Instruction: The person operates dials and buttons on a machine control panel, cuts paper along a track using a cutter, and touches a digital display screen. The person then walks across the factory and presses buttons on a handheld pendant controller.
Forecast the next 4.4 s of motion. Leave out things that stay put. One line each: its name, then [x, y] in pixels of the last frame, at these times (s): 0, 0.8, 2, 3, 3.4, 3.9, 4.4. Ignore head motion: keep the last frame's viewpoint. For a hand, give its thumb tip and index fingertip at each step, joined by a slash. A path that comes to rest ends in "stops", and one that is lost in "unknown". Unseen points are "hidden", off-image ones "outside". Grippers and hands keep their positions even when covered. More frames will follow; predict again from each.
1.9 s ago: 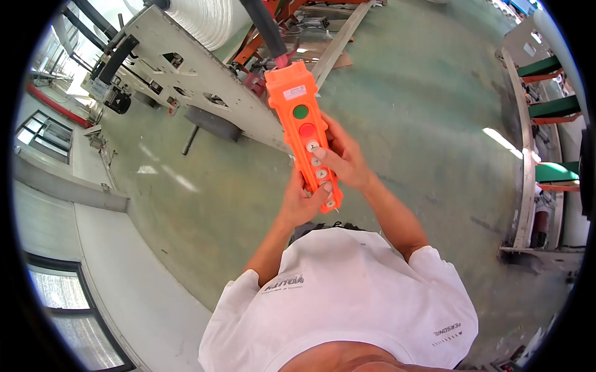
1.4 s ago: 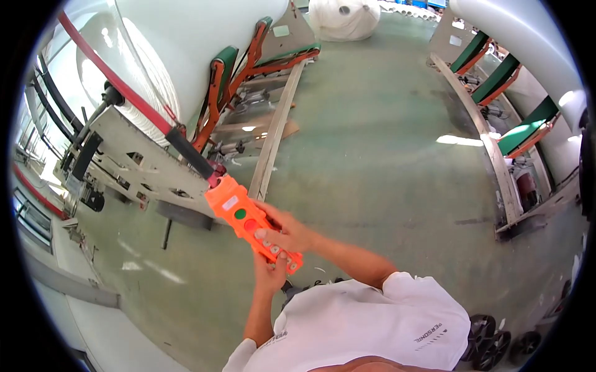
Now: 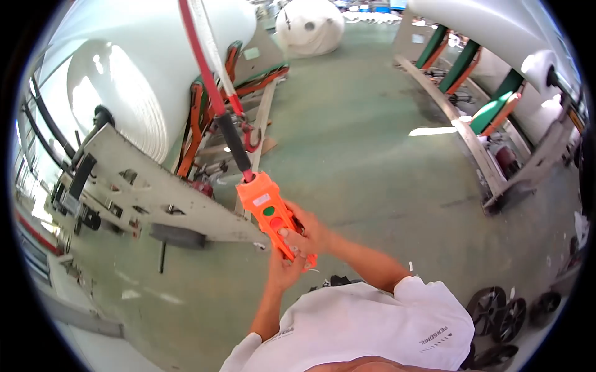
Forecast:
orange pendant controller: [276, 221] [409, 301] [418, 327] [416, 327] [413, 323] [417, 325] [416, 327]
left hand: [304, 253]/[292, 232] [394, 337]/[395, 311] [415, 350]/[410, 325] [412, 348]/[409, 325] [412, 348]/[408, 324] [414, 351]/[413, 331] [414, 351]/[412, 333]
right hand: [285, 232]/[280, 201] [404, 317]/[418, 285] [426, 346]/[438, 311] [427, 349]/[438, 313] [422, 341]/[433, 307] stops

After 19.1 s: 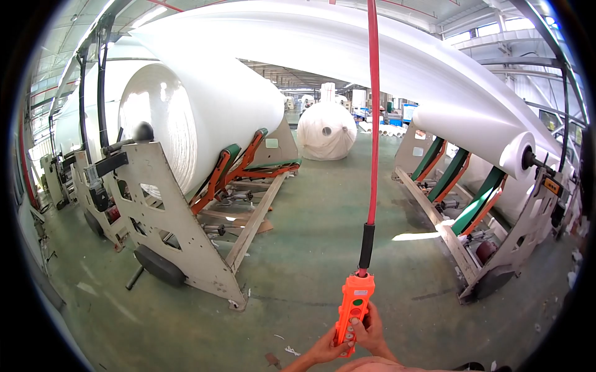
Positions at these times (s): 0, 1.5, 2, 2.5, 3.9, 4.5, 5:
orange pendant controller: [354, 312] [355, 310] [388, 304] [443, 300] [524, 269] [547, 251] [560, 243]
left hand: [352, 342]/[352, 324] [355, 341]/[352, 320] [382, 338]/[379, 322] [432, 333]/[430, 315] [518, 288]/[518, 278] [543, 269]/[542, 261] [556, 259]/[556, 251]
right hand: [353, 319]/[361, 300] [361, 319]/[367, 298] [400, 311]/[399, 293] [457, 309]/[456, 289] [528, 268]/[530, 260] [552, 250]/[552, 244] [565, 240]/[564, 236]

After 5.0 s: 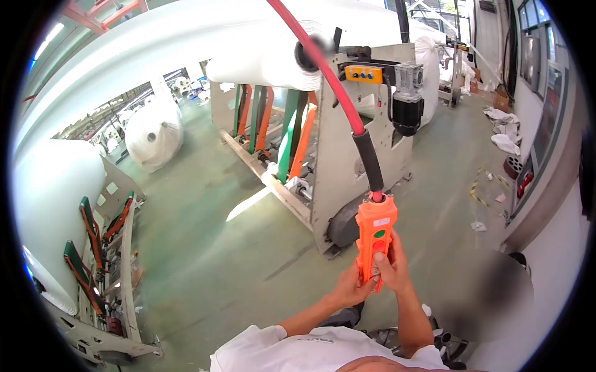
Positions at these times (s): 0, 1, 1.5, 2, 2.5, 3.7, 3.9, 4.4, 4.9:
orange pendant controller: [376, 244] [459, 123] [469, 103] [464, 87] [469, 82] [485, 83] [488, 80] stops
left hand: [374, 279]/[370, 257] [465, 142]/[457, 130] [475, 119]/[468, 113] [470, 103]/[463, 97] [475, 96]/[468, 91] [490, 95]/[485, 91] [492, 91]/[487, 88] stops
right hand: [378, 254]/[386, 224] [465, 121]/[460, 112] [475, 100]/[468, 94] [470, 84]/[465, 79] [475, 80]/[468, 77] [490, 82]/[485, 78] [492, 78]/[488, 75] stops

